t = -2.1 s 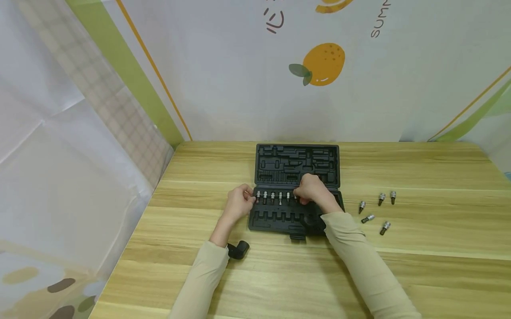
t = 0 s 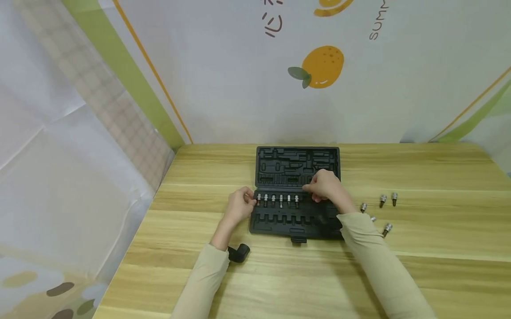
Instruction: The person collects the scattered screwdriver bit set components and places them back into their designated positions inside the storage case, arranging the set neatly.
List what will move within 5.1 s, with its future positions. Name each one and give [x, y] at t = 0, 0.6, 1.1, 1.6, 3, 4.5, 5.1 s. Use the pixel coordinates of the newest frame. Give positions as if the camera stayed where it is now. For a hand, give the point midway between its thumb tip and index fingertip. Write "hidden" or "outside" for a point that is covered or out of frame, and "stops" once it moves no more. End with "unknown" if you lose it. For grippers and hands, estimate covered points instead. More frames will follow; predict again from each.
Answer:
silver and black bit socket: [394, 198] [394, 198] [394, 198] [394, 198] [395, 200] [367, 200] [349, 200]
right hand: [305, 193] [329, 187] [353, 185] [373, 187] [390, 201] [363, 198] [345, 198]

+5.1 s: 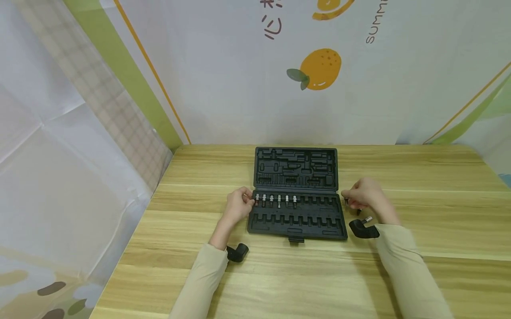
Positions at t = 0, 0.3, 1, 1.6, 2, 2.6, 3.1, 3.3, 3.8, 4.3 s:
silver and black bit socket: [347, 199] [337, 200] [315, 200] [304, 200] stops
right hand: [342, 198] [333, 198] [311, 198] [301, 199] stops

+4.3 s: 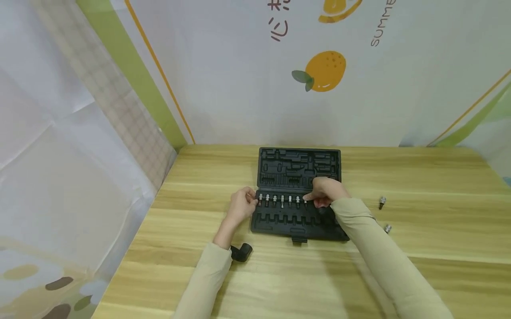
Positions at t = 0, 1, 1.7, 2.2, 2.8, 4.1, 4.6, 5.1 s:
silver and black bit socket: [382, 202] [382, 202] [382, 202] [382, 202] [382, 202] [382, 202] [375, 201] [357, 199]
right hand: [305, 201] [318, 192] [341, 190] [358, 189] [376, 199] [377, 203] [370, 202] [353, 199]

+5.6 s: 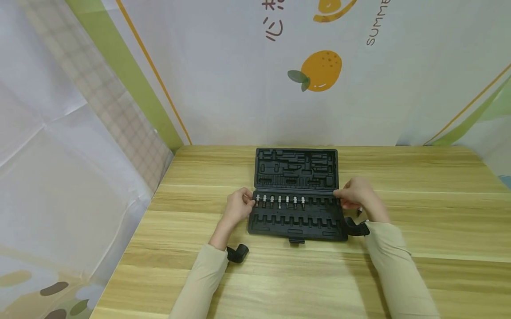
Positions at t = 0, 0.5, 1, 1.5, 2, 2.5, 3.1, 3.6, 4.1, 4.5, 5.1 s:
silver and black bit socket: [338, 200] [326, 201] [314, 203] stops
right hand: [335, 198] [322, 200] [311, 203] [309, 202] [311, 202] [311, 198] [310, 202] [310, 202] [320, 197] [335, 199] [351, 201]

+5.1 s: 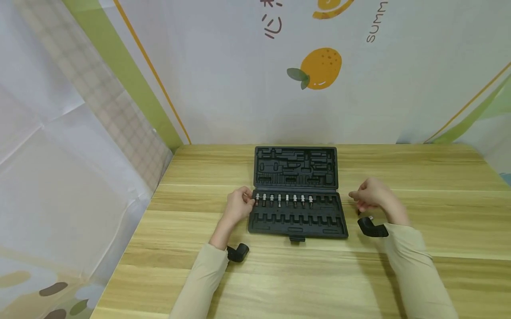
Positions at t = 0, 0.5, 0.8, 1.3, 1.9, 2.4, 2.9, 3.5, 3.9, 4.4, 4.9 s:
silver and black bit socket: [359, 210] [359, 210] [360, 209] [360, 210] [360, 209] [354, 206] [346, 204] [333, 202] [327, 202] [320, 201] [319, 201]
right hand: [350, 200] [361, 205] [361, 209] [357, 210] [356, 208] [352, 204] [344, 201] [331, 200] [324, 200] [318, 199] [318, 201]

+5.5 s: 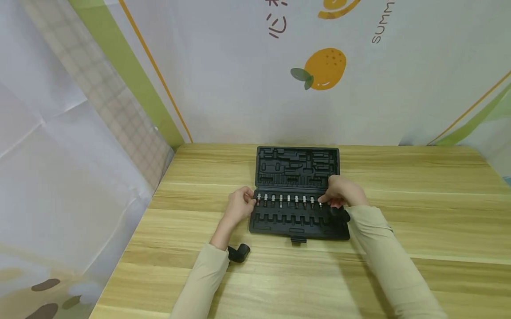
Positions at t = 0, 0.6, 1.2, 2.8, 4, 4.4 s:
silver and black bit socket: hidden hidden hidden [386, 233] [383, 226] [371, 215]
right hand: [319, 201] [320, 202] [333, 201] [384, 229] [380, 223] [368, 213]

